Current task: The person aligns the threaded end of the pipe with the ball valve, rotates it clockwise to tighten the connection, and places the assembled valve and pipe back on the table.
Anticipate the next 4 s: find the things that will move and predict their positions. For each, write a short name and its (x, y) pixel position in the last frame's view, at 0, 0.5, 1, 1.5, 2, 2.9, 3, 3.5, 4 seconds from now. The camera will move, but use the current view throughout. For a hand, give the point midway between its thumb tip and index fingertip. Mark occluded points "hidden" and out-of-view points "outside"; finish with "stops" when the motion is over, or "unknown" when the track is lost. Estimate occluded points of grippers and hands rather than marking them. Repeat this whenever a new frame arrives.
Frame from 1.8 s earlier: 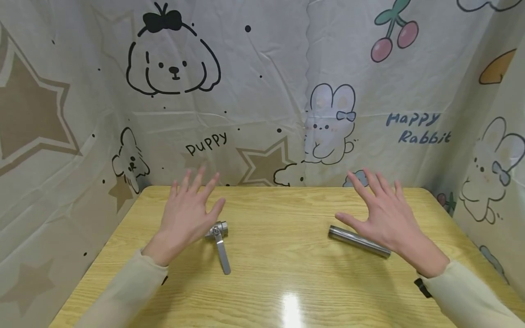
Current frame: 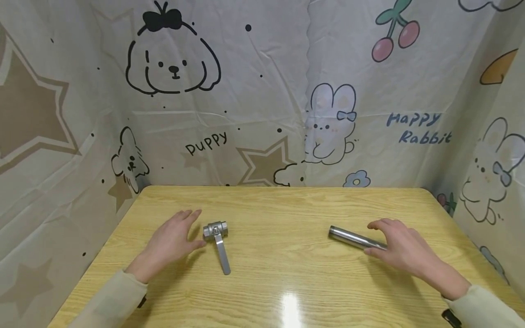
left hand: (204, 224) (208, 227) (211, 229) (216, 230) (216, 230) stops

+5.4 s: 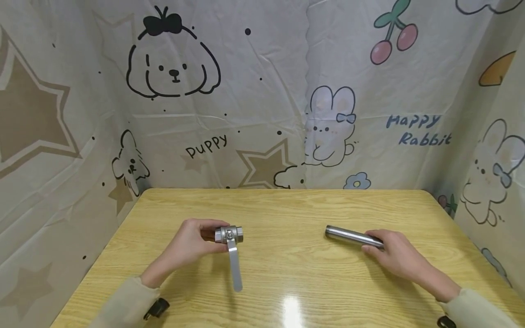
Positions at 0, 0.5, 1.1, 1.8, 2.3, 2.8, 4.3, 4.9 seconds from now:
metal ball valve with lever handle: (231, 239) (238, 241) (249, 245) (254, 250) (257, 251) (257, 253) stops
threaded steel pipe: (357, 238) (346, 235) (327, 241) (316, 247) (313, 249) (313, 250) stops
left hand: (230, 235) (239, 238) (249, 242) (255, 246) (257, 247) stops
right hand: (359, 239) (347, 236) (330, 242) (319, 248) (316, 250) (316, 251) (317, 251) (320, 255)

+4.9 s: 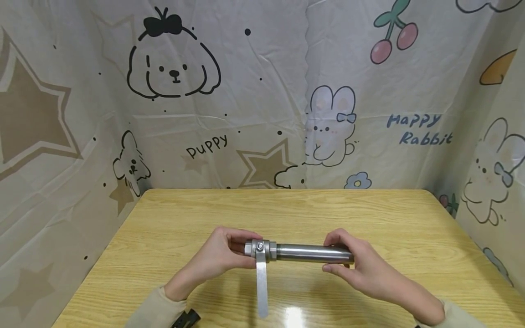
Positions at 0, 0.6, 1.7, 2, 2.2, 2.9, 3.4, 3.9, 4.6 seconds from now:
right hand: (320, 255) (320, 255) (321, 256) (318, 257) (320, 258) (319, 254) (321, 251) (316, 246) (316, 245)

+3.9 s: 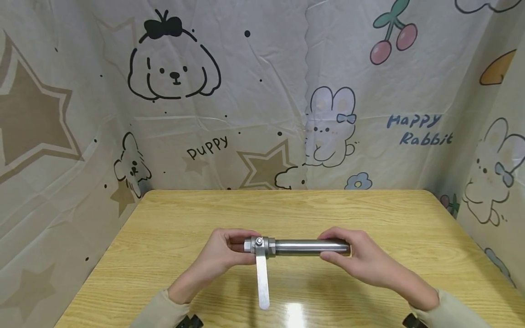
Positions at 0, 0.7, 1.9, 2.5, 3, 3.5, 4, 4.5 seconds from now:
right hand: (316, 247) (316, 246) (314, 241) (317, 244) (319, 242) (317, 239) (321, 242) (319, 236)

